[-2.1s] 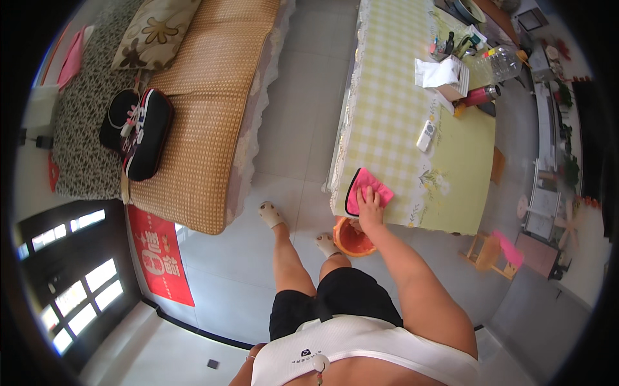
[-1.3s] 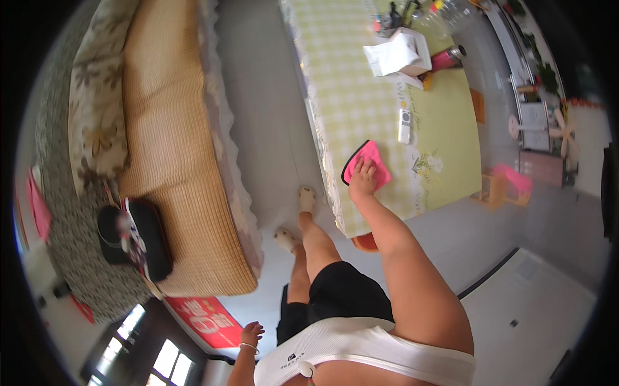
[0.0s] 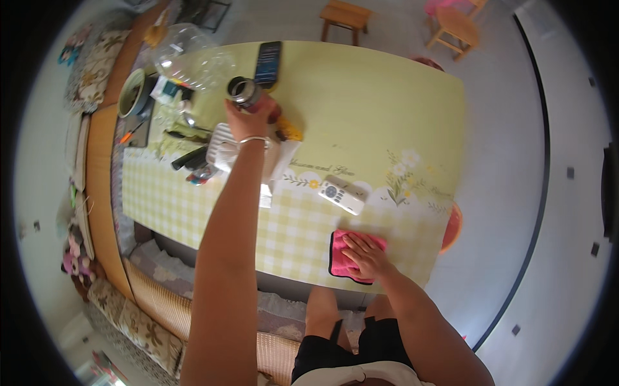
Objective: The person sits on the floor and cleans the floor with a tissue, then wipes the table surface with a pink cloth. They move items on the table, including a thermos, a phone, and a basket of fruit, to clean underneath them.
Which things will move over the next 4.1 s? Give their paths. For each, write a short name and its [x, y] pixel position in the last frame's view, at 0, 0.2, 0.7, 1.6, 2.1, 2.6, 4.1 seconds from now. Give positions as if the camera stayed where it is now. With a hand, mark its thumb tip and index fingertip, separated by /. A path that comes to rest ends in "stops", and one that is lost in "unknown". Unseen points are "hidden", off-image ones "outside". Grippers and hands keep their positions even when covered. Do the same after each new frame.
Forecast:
pink cloth with black trim: [356, 256] [356, 256] [358, 245] [418, 265] [419, 265] [421, 265] [352, 248]
dark pink steel thermos: [253, 99] [255, 98] [314, 216] [359, 278] [344, 277] [322, 272] [291, 152]
left hand: [278, 102]/[232, 97] [261, 99]/[233, 96] [312, 230]/[297, 194] [348, 286]/[351, 264] [331, 285]/[336, 261] [322, 283]/[317, 254] [282, 233]/[265, 214]
right hand: [353, 266]/[347, 250] [348, 266]/[344, 250] [351, 251]/[352, 238] [410, 266]/[421, 256] [412, 265]/[423, 256] [415, 265]/[427, 255] [342, 255]/[349, 235]

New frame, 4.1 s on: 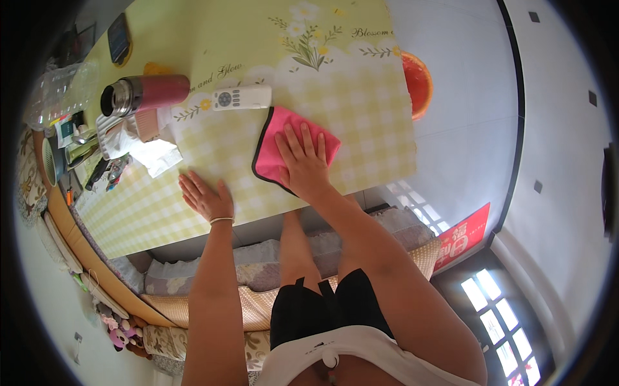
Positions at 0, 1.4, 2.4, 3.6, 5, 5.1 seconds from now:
pink cloth with black trim: [294, 151] [370, 134] [304, 156] stops
white remote control: [242, 97] [242, 97] [242, 97] [106, 209] [104, 96] [109, 91]
left hand: [220, 179]/[189, 170] [221, 180]/[191, 172] [232, 179]/[198, 171] [125, 219]/[107, 211] [106, 113]/[100, 110] [113, 102]/[105, 99]
right hand: [289, 166]/[280, 138] [356, 144]/[368, 116] [300, 173]/[299, 142] stops

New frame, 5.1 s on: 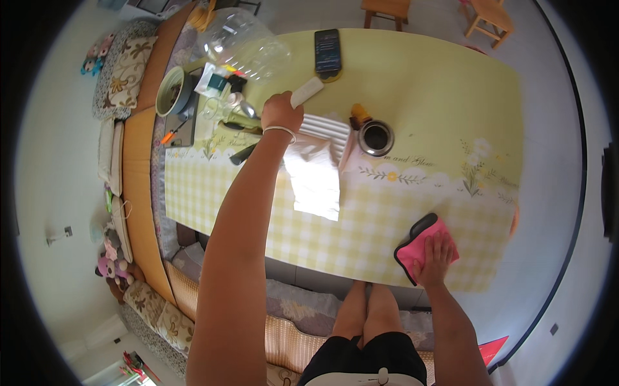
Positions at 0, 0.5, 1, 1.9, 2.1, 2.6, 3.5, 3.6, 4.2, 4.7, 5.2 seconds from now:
pink cloth with black trim: [426, 248] [419, 251] [423, 251] [426, 248] [427, 248] [332, 234] [358, 249] [323, 237] [236, 181] [198, 177] [179, 193]
white remote control: [304, 94] [293, 88] [298, 80] hidden hidden hidden hidden hidden hidden hidden hidden
left hand: [300, 107]/[289, 96] [303, 101]/[294, 79] [305, 82]/[294, 63] [237, 174]/[211, 161] [240, 219]/[216, 218] [246, 221]/[226, 225] [248, 223]/[226, 226] [250, 224]/[228, 227] [259, 226]/[236, 227] [270, 227]/[249, 227] [279, 230]/[264, 226]
right hand: [416, 259]/[430, 237] [410, 262]/[422, 241] [410, 263]/[422, 242] [418, 258]/[432, 237] [419, 257]/[433, 235] [327, 245]/[325, 221] [349, 265]/[353, 241] [318, 251]/[316, 229] [231, 191]/[228, 168] [197, 186]/[191, 169] [177, 206]/[169, 188]

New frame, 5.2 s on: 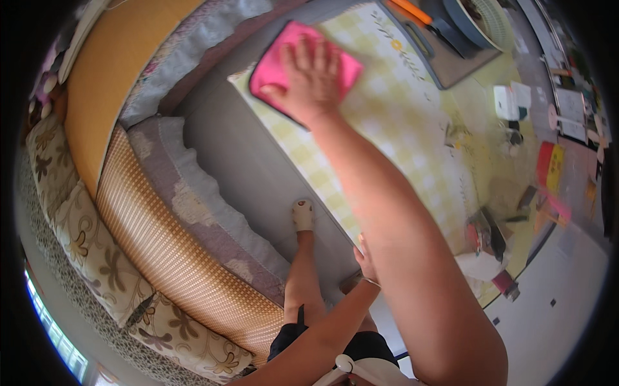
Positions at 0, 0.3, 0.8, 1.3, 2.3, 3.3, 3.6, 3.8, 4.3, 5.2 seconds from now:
pink cloth with black trim: [304, 73] [303, 135] [428, 217] [425, 220] [428, 222] [438, 313] stops
pale green colander basket with grapes: [474, 19] [474, 19] [474, 19] [477, 14] [461, 149] [431, 305] stops
left hand: [390, 250]/[377, 233] [367, 243]/[359, 224] [355, 198]/[367, 175] [460, 22]/[443, 32] [402, 192]/[405, 181] [400, 303]/[395, 297] [409, 244]/[419, 224] [407, 236]/[416, 215] unknown
right hand: [268, 86]/[290, 42] [271, 157]/[283, 112] [409, 220]/[428, 201] [407, 224]/[424, 205] [410, 221]/[428, 202] [430, 318]/[442, 314] [425, 313]/[429, 311] [412, 301]/[414, 302] [403, 296]/[404, 297] [474, 368]/[474, 365]

